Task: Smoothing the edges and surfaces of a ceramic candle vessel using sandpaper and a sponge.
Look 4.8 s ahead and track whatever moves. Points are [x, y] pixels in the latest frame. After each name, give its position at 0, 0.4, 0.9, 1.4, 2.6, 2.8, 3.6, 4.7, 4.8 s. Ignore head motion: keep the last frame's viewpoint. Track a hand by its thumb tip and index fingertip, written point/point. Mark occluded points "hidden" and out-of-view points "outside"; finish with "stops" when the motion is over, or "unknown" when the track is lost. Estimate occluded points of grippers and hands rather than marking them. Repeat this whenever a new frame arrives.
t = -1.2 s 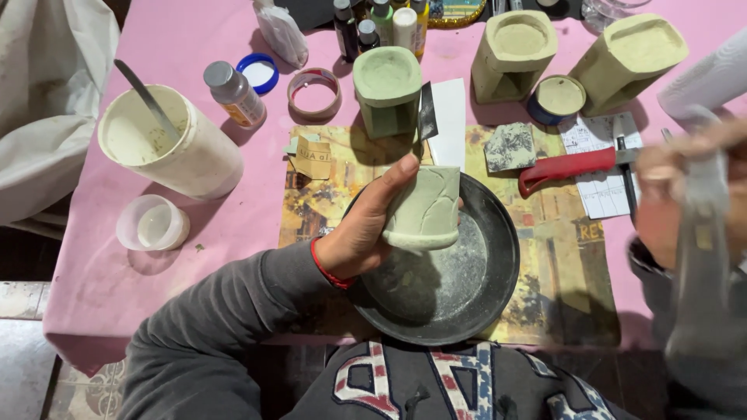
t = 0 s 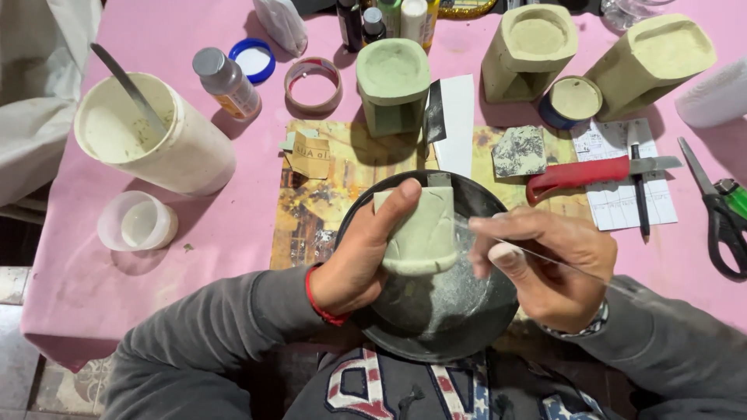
pale green carved ceramic vessel: [418, 231] [425, 245] stops
long metal knife with dark worn handle: [601, 281] [616, 254] [611, 260] [613, 268] [613, 262] [613, 266] [606, 280] [610, 287] [610, 290]
left hand: [409, 184]/[441, 202] [414, 198]/[455, 227] [418, 201]/[457, 227] [417, 202]/[456, 225] [417, 201]/[460, 229] [416, 203]/[457, 225] stops
right hand: [498, 252]/[480, 224] [504, 236]/[486, 235] [492, 237]/[480, 238] [489, 240]/[477, 238] [489, 233]/[482, 233] [487, 237]/[478, 237] [482, 247]/[473, 237] [477, 250]/[472, 242] [476, 250]/[471, 242]

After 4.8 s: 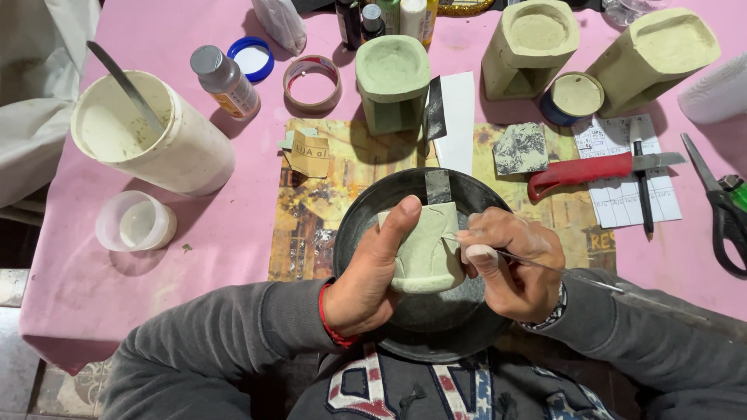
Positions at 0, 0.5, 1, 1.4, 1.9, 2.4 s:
long metal knife with dark worn handle: [605, 285] [603, 280] [604, 272] [599, 264] [592, 296] [589, 287]
right hand: [470, 247]/[465, 239] [476, 245]/[470, 235] [478, 239]/[469, 231] [478, 227]/[473, 225] [462, 246]/[463, 237] [458, 256]/[458, 249]

